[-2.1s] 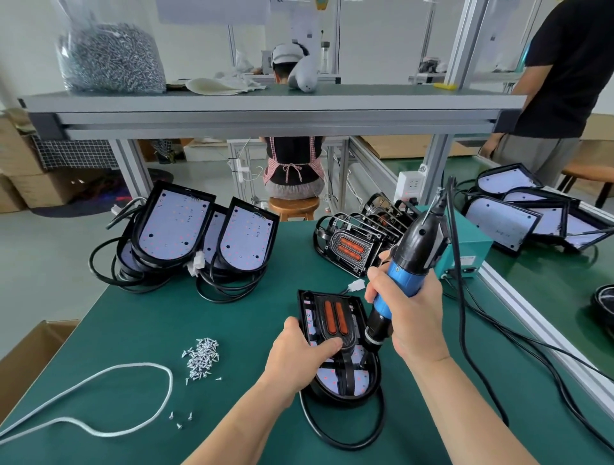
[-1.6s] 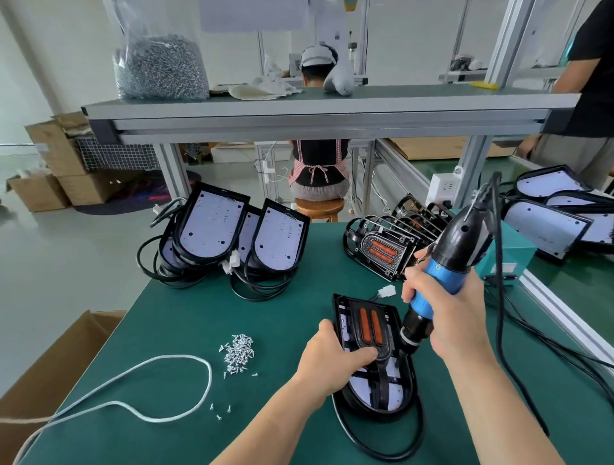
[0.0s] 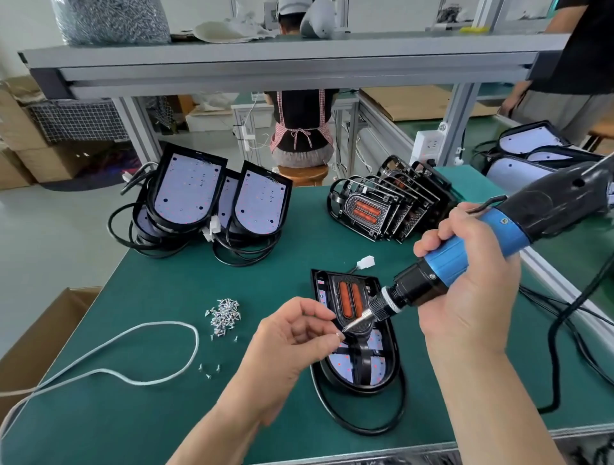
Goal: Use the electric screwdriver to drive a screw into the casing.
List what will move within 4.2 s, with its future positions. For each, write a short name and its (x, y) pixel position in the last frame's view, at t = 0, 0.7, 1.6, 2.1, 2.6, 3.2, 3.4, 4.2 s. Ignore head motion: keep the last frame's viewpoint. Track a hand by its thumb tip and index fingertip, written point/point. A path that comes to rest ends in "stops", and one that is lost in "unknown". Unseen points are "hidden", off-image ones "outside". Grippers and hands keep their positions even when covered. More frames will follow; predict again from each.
blue and black electric screwdriver: (477, 245) (474, 246) (433, 208) (402, 241) (392, 245) (378, 250) (371, 252) (451, 227)
small silver screw: (341, 333) (344, 331) (345, 307) (340, 343) (339, 345) hidden hidden hidden
left hand: (340, 344)/(334, 319) (346, 338)/(339, 315) (353, 335)/(321, 304) (349, 295)/(330, 305) (344, 299)/(335, 296) (342, 299)/(331, 309) (344, 301)/(331, 303) (248, 321)/(245, 320)
right hand: (446, 218)/(461, 214) (441, 219)/(458, 219) (400, 194)/(418, 197) (366, 229)/(385, 229) (357, 238)/(372, 236) (340, 256)/(351, 249) (331, 260)/(336, 251) (412, 223)/(424, 210)

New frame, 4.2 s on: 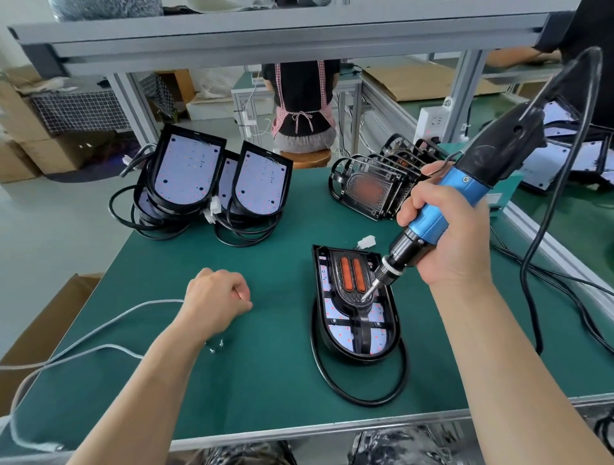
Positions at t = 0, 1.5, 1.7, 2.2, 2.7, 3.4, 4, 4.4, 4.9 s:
blue and black electric screwdriver: (453, 195) (459, 189) (455, 193) (443, 164) (375, 159) (362, 162) (350, 169) (379, 145) (444, 160)
small silver screw: hidden (337, 281) (335, 281) (339, 260) (325, 255) (324, 257) hidden hidden hidden
left hand: (250, 299)/(247, 298) (339, 287)/(332, 271) (336, 285)/(330, 271) (335, 274)/(307, 257) (354, 278)/(331, 283) (359, 277)/(331, 279) (356, 279)/(330, 282) stops
right hand: (412, 192)/(425, 178) (420, 175)/(435, 174) (418, 178)/(435, 178) (406, 155)/(423, 152) (347, 159)/(361, 152) (334, 164)/(346, 155) (323, 174)/(332, 168) (343, 141)/(354, 132) (410, 151)/(421, 156)

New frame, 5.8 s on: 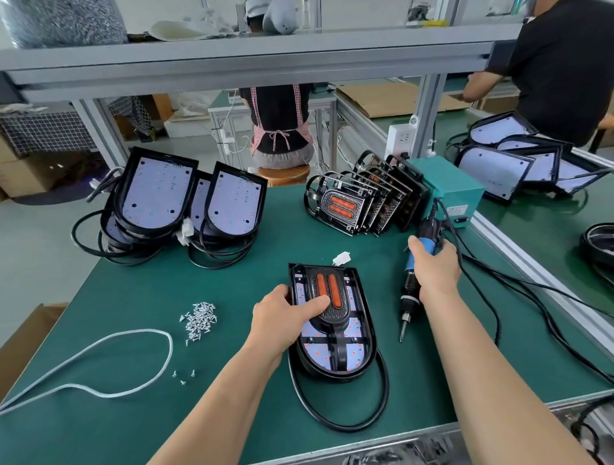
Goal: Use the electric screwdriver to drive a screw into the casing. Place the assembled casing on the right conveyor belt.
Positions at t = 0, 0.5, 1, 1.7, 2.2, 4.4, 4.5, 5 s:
blue and black electric screwdriver: (419, 254) (402, 267) (395, 273) (412, 273) stops
black casing with orange-striped insert: (331, 320) (328, 318) (327, 310) (300, 298) (303, 288) outside outside outside
left hand: (332, 298)/(313, 298) (324, 295)/(302, 293) (325, 287)/(302, 285) (293, 274)/(286, 273) (295, 278)/(304, 278) (329, 299)/(328, 307) stops
right hand: (412, 234)/(425, 242) (398, 257)/(404, 267) (396, 268)/(401, 255) (343, 308)/(338, 310) (337, 297)/(332, 296) (572, 231)/(577, 228) (567, 235)/(581, 231) (473, 227)/(474, 216)

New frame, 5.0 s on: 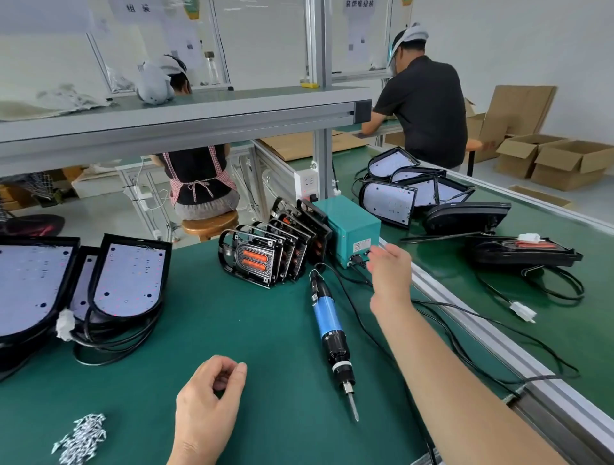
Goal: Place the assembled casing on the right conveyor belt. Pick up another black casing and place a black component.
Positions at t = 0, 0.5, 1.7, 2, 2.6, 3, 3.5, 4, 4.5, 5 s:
black casing with white LED board: (129, 279) (129, 279) (137, 273) (147, 259) (196, 273) (234, 289) (181, 313) (218, 369) (216, 378) (222, 383)
left hand: (242, 368)/(241, 381) (238, 369)/(241, 379) (108, 291)/(97, 285) (112, 270)/(108, 270) (168, 291)/(163, 271) (195, 312)/(196, 292) (176, 343)/(184, 331) (199, 400)/(194, 399) (191, 362)/(168, 324) (187, 387)/(176, 328)
right hand: (373, 260)/(373, 250) (257, 342)/(266, 314) (245, 355)/(235, 337) (246, 354)/(235, 337) (246, 350)/(237, 337) (270, 327)/(259, 318) (264, 315)/(256, 310) (248, 354)/(241, 322) (254, 361)/(245, 329) (273, 271)/(283, 250)

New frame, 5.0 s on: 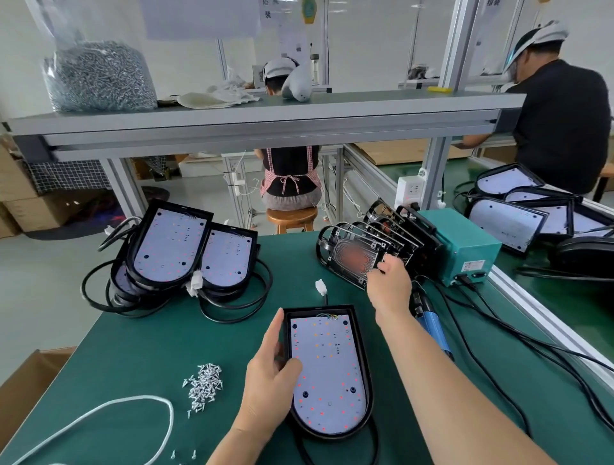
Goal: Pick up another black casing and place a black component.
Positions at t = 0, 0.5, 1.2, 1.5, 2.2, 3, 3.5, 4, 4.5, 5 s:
black frame component with orange strips: (352, 257) (349, 260) (351, 248) (339, 311) (330, 353) (325, 367) (326, 368) (332, 370) stops
left hand: (293, 365)/(287, 308) (294, 361)/(290, 308) (288, 336)/(289, 311) (285, 335)/(286, 311) (285, 334)/(287, 311) (296, 345)/(290, 317) (296, 343)/(291, 317) (221, 394)/(208, 400) (189, 446)/(184, 439) (205, 391)/(221, 391)
right hand: (375, 274)/(386, 255) (369, 259)/(376, 255) (381, 210)/(375, 207) (341, 255)/(334, 255) (320, 288)/(315, 297) (318, 318)/(310, 303) (345, 364)/(348, 329) (339, 362)/(346, 329) (340, 362)/(346, 329) (407, 325)/(424, 305)

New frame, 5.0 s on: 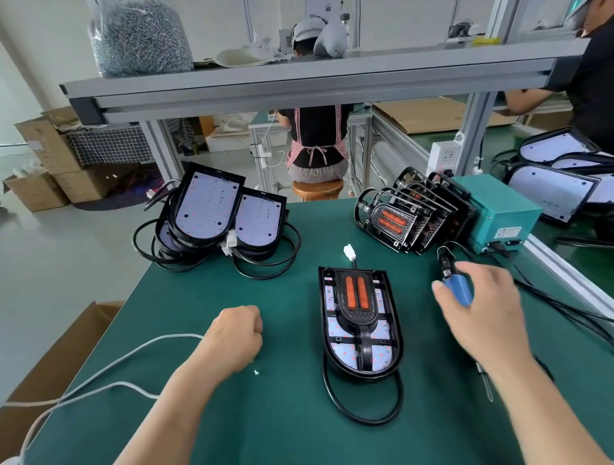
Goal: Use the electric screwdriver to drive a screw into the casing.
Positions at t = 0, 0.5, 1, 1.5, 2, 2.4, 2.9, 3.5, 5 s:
blue and black electric screwdriver: (460, 294) (468, 290) (490, 274) (479, 267) (443, 267) (477, 264) (498, 259) (498, 263) (488, 242)
small silver screw: hidden hidden (346, 309) (368, 311) (358, 309) (351, 307) (355, 314) (359, 317) (396, 329)
left hand: (243, 334)/(257, 335) (306, 306)/(305, 303) (336, 308)/(333, 302) (376, 316)/(368, 311) (401, 339)/(409, 340) (347, 307)/(351, 303) (354, 322)/(353, 314) (358, 324)/(356, 317) (359, 298)/(326, 292)
right hand: (436, 285)/(455, 267) (443, 295)/(457, 295) (473, 256)/(456, 245) (484, 226)/(468, 234) (424, 243)/(419, 242) (451, 227)/(460, 240) (488, 218)/(485, 235) (485, 223)/(483, 240) (462, 207)/(473, 222)

